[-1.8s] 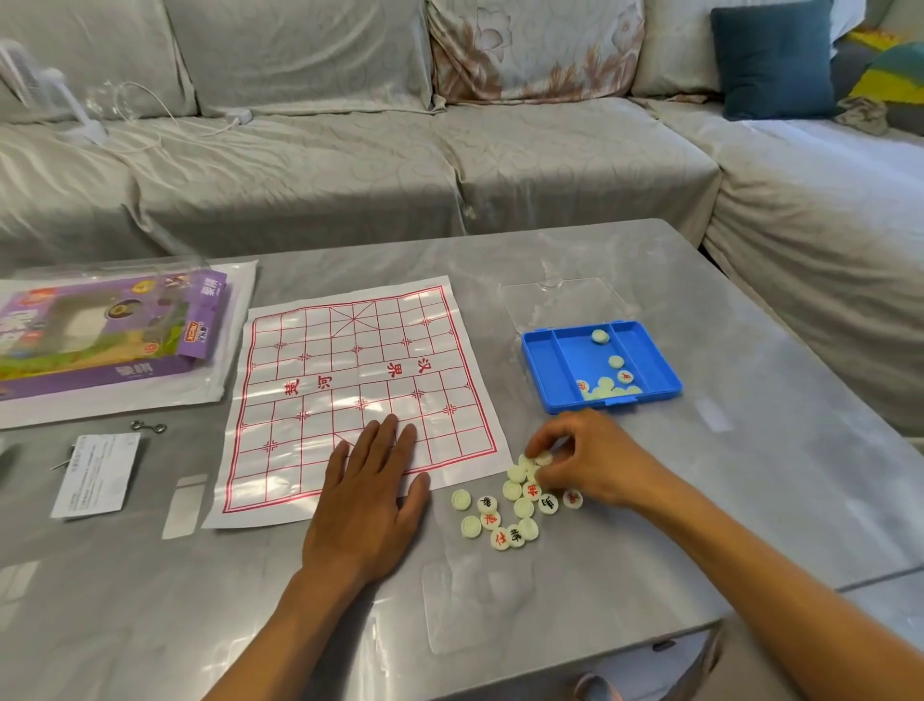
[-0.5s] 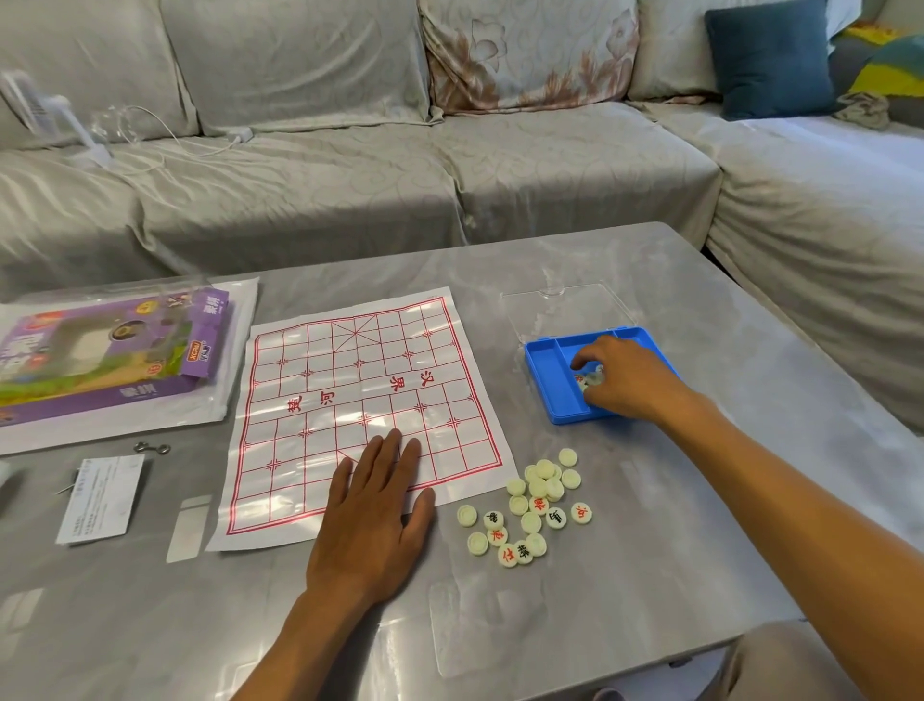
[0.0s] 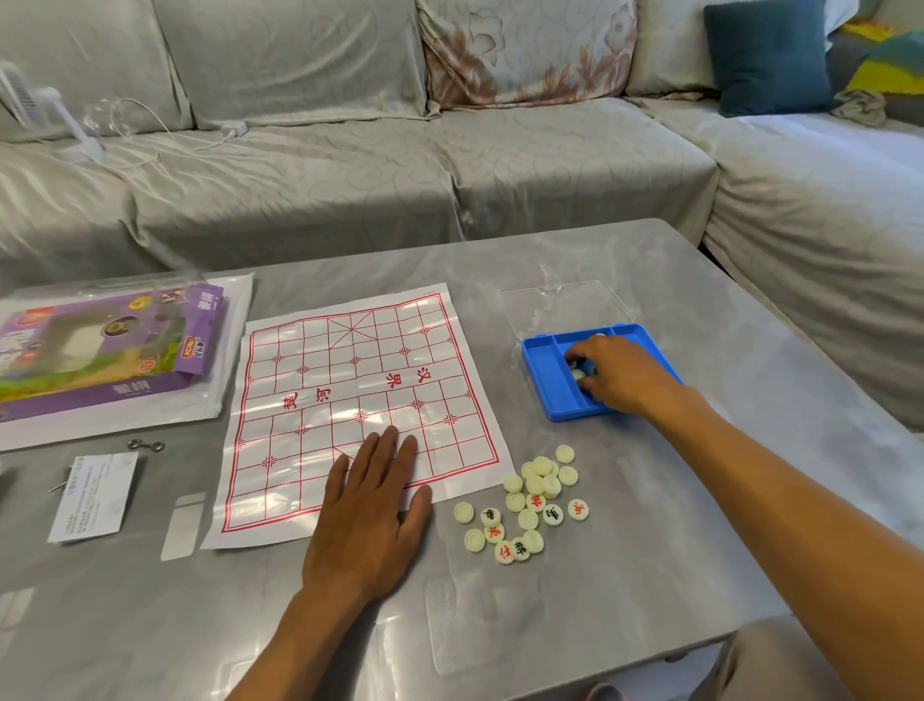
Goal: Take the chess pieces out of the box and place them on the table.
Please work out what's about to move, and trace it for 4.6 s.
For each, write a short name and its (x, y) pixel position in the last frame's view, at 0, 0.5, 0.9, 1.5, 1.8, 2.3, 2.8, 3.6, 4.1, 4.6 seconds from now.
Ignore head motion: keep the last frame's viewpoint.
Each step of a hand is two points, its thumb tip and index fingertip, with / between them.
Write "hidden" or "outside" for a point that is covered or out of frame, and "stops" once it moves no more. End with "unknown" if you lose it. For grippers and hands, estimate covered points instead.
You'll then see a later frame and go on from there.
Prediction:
round pale chess piece: hidden hidden hidden hidden hidden (585, 364) (615, 515) stops
round chess piece with red character: hidden hidden hidden hidden hidden hidden hidden (591, 379) (585, 367) (579, 544)
right hand: (582, 376)/(568, 358) (586, 384)/(575, 371) (591, 383)/(584, 372) (572, 391)/(574, 388) (577, 378)/(561, 350) (591, 360)/(586, 362) (551, 419)/(544, 410) (591, 381)/(588, 367) (586, 380)/(584, 368) (604, 389)/(595, 374)

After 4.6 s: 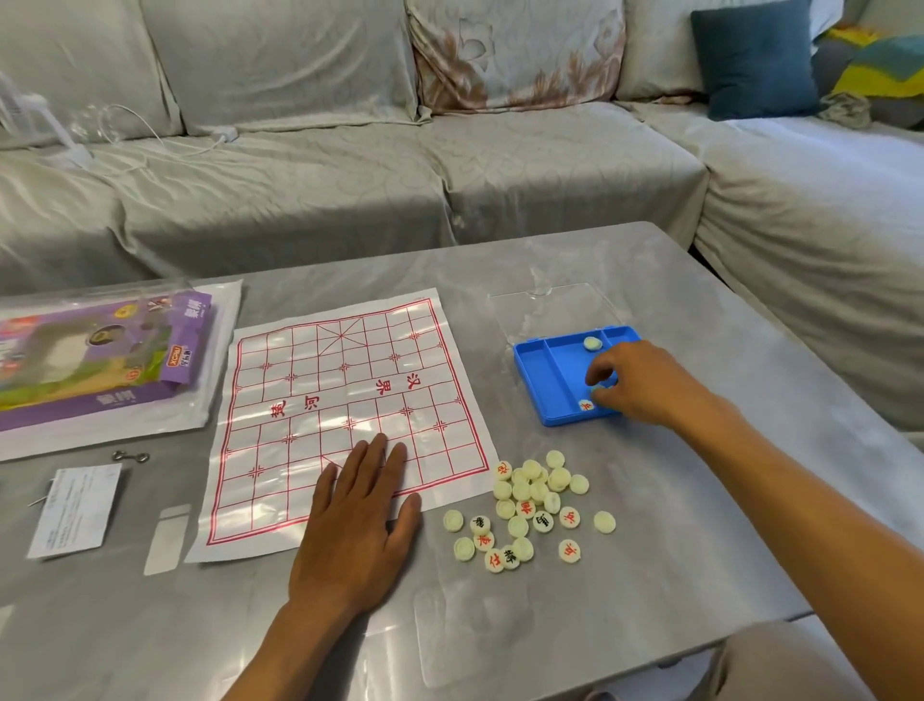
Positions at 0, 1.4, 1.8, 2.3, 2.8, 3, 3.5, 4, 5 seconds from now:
round chess piece with red character: (586, 405) (586, 405) (582, 393) (578, 401) (474, 471) stops
right hand: (594, 393)/(585, 378) (592, 385)/(584, 382) (582, 392)/(580, 386) (569, 397)/(576, 396) (612, 365)/(601, 358) (612, 383)/(597, 375) (618, 381)/(604, 362) (635, 387)/(612, 369) (629, 383)/(614, 373)

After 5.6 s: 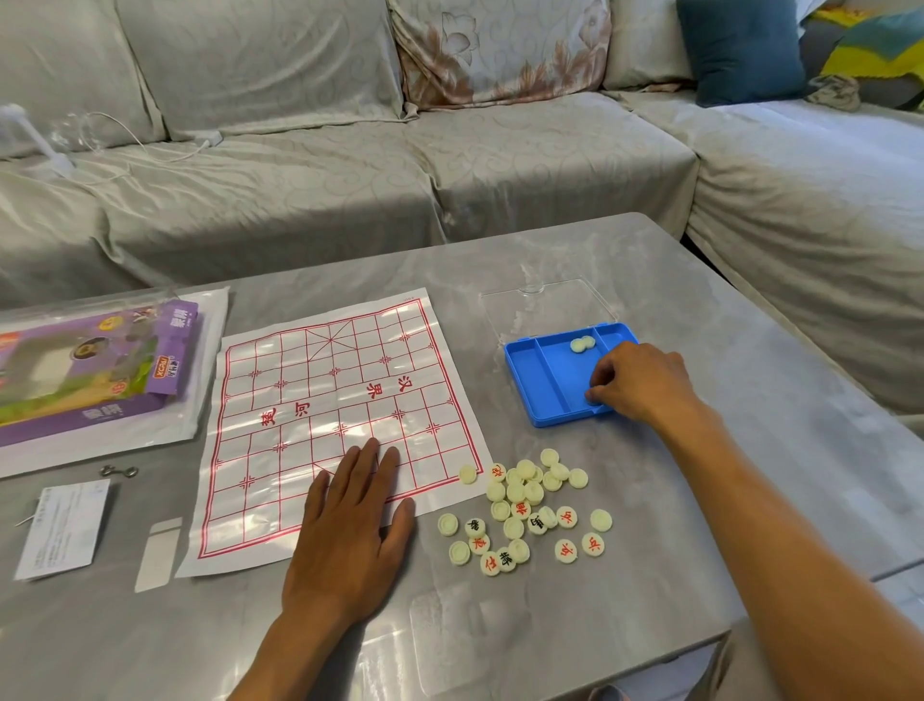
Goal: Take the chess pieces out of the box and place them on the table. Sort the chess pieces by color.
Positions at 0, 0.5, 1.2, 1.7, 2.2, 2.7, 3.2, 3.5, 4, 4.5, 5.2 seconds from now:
round chess piece with black character: (475, 528) (475, 528) (475, 528) (475, 528) (475, 528) (469, 552) (461, 589) (451, 644) stops
round chess piece with black character: (505, 559) (505, 559) (505, 559) (505, 559) (505, 559) (505, 559) (508, 586) stops
round chess piece with red character: (489, 564) (489, 564) (489, 564) (489, 564) (489, 564) (489, 564) (485, 579) stops
round pale chess piece: (459, 552) (459, 552) (459, 552) (459, 552) (459, 552) (459, 552) (459, 552) (459, 552) (459, 552) (459, 560) (458, 571)
round pale chess piece: (577, 345) (577, 345) (564, 352) (558, 350) (553, 349) hidden hidden hidden hidden hidden hidden
round pale chess piece: (593, 397) (586, 390) (573, 456) (573, 456) (573, 456) hidden hidden hidden hidden hidden hidden
left hand: (411, 501)/(391, 440) (410, 500)/(391, 442) (407, 503)/(387, 441) (408, 502)/(390, 440) (407, 503)/(390, 438) (409, 498)/(389, 436) (417, 518)/(394, 448) (429, 585)/(426, 526) (459, 652)/(455, 586) (542, 540)/(510, 456) (487, 612)/(461, 561)
right hand: (586, 388)/(593, 386) (589, 395)/(584, 389) (576, 349)/(578, 348) (559, 363)/(545, 356) (558, 348)/(556, 342) (441, 479)/(439, 444) (486, 546)/(479, 473) (492, 601)/(492, 516) (520, 603)/(524, 526) (536, 509)/(549, 439) (511, 633)/(523, 599)

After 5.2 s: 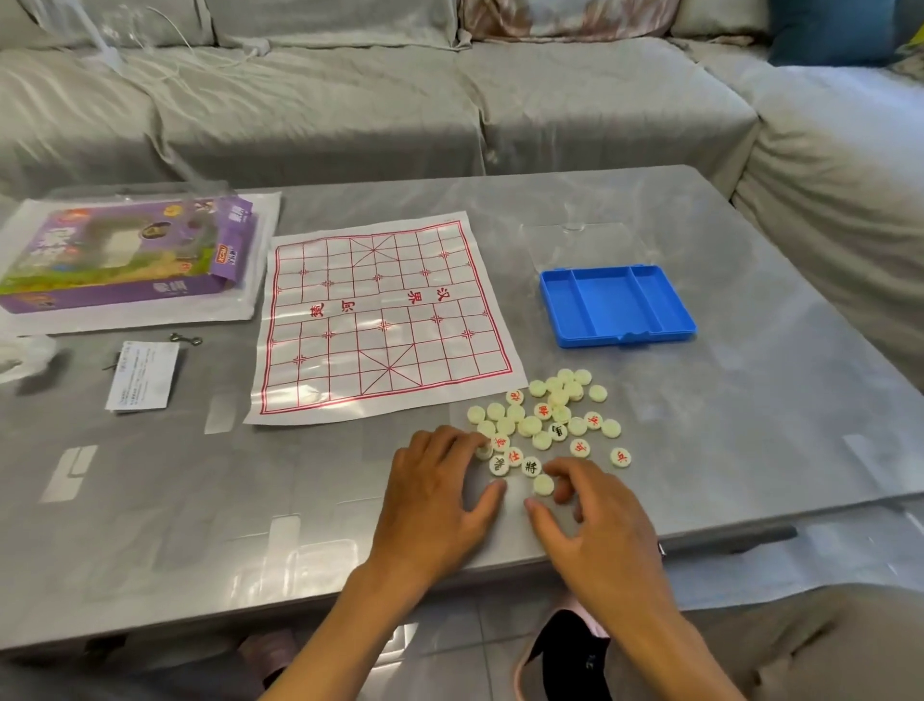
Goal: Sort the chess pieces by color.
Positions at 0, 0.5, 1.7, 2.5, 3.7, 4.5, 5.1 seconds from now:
round chess piece with black character: (498, 465) (480, 482) hidden hidden hidden (419, 470) (419, 470)
left hand: (508, 480)/(487, 442) (499, 489)/(489, 471) (500, 467)/(482, 456) (476, 469)/(472, 455) (460, 469)/(457, 456) (460, 471)/(450, 440) (461, 473)/(450, 436)
right hand: (528, 498)/(541, 473) (534, 475)/(532, 466) (527, 477)/(536, 463) (512, 458)/(511, 434) (514, 482)/(515, 466) (525, 421)/(525, 413) (485, 463)/(490, 456)

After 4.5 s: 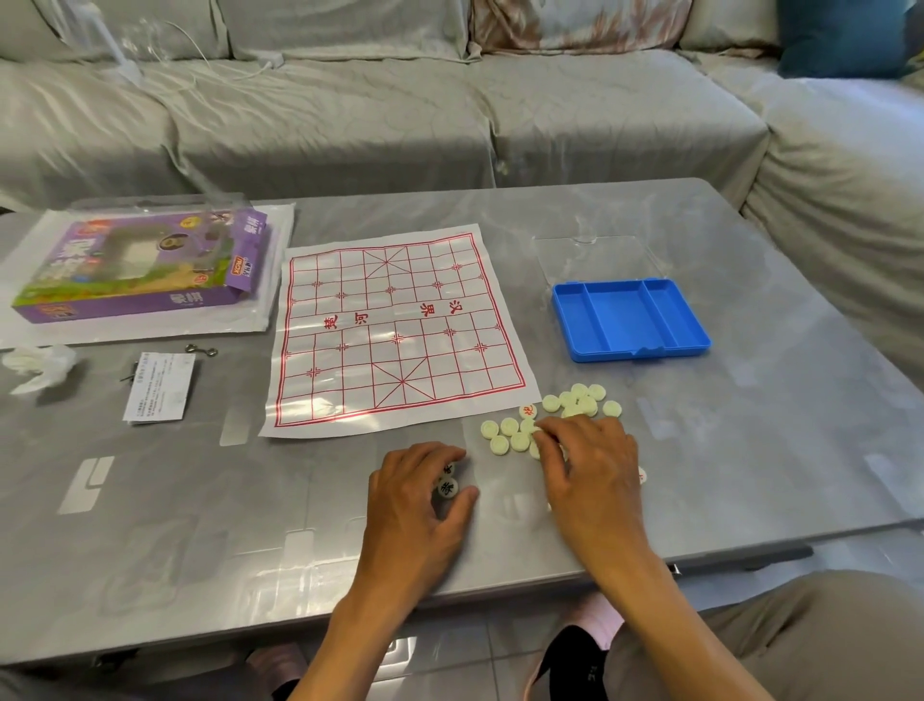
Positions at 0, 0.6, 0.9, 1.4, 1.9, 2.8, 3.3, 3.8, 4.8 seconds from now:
round chess piece with black character: hidden (497, 484) (469, 474) (455, 470) (454, 471) (420, 471) stops
round chess piece with black character: hidden hidden hidden hidden (482, 453) (421, 462) stops
round chess piece with red character: (489, 429) (489, 429) (489, 429) (489, 429) (489, 429) (470, 448) (479, 457) (487, 470) hidden
left hand: (475, 487)/(465, 455) (477, 489)/(465, 451) (483, 492)/(473, 454) (461, 480)/(457, 458) (468, 481)/(457, 453) (465, 492)/(433, 424) (421, 535)/(401, 455) (420, 507)/(404, 463) (419, 509)/(403, 466)
right hand: (541, 437)/(541, 428) (500, 479)/(505, 471) (488, 476)/(483, 454) (489, 473)/(491, 459) (496, 459)/(491, 442) (469, 457)/(466, 428) (485, 442)/(488, 451) (494, 470)/(491, 460) (517, 430)/(511, 428)

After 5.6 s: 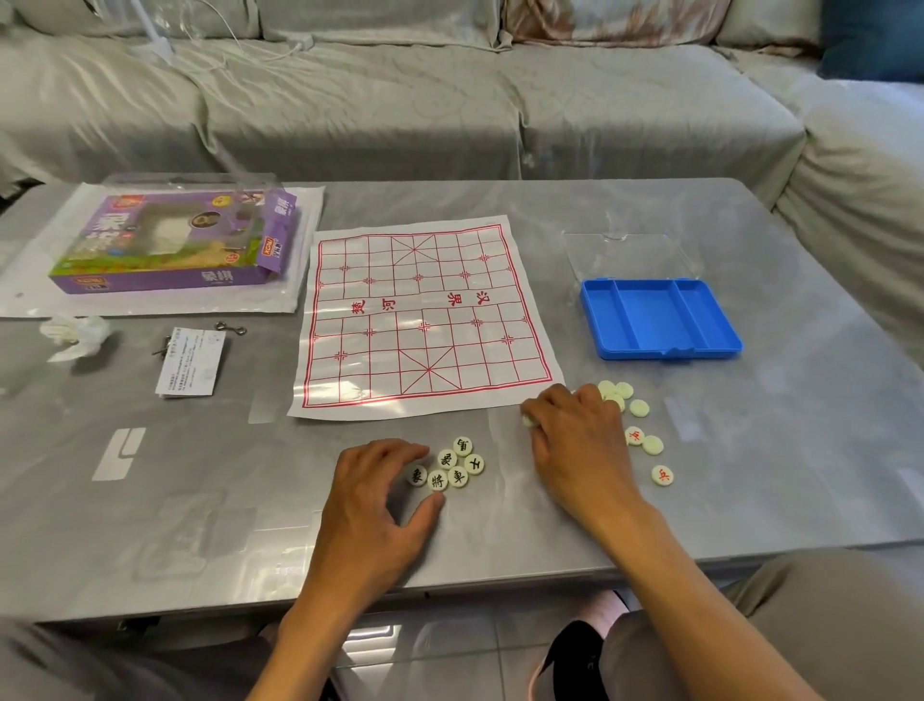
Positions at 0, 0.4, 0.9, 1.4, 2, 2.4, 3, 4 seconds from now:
round chess piece with black character: (602, 445) (602, 445) (602, 445) (602, 445) hidden hidden (603, 445) (494, 464)
round chess piece with red character: (528, 419) (509, 447) (510, 473) (482, 479) (530, 467) (556, 464) stops
left hand: (442, 493)/(431, 449) (421, 483)/(419, 450) stops
right hand: (530, 418)/(522, 392) (514, 425)/(505, 412) (515, 459)/(504, 445) (489, 475)/(483, 458) (518, 459)/(520, 451) (517, 444)/(516, 417) (607, 433)/(594, 425) (483, 466)/(492, 450)

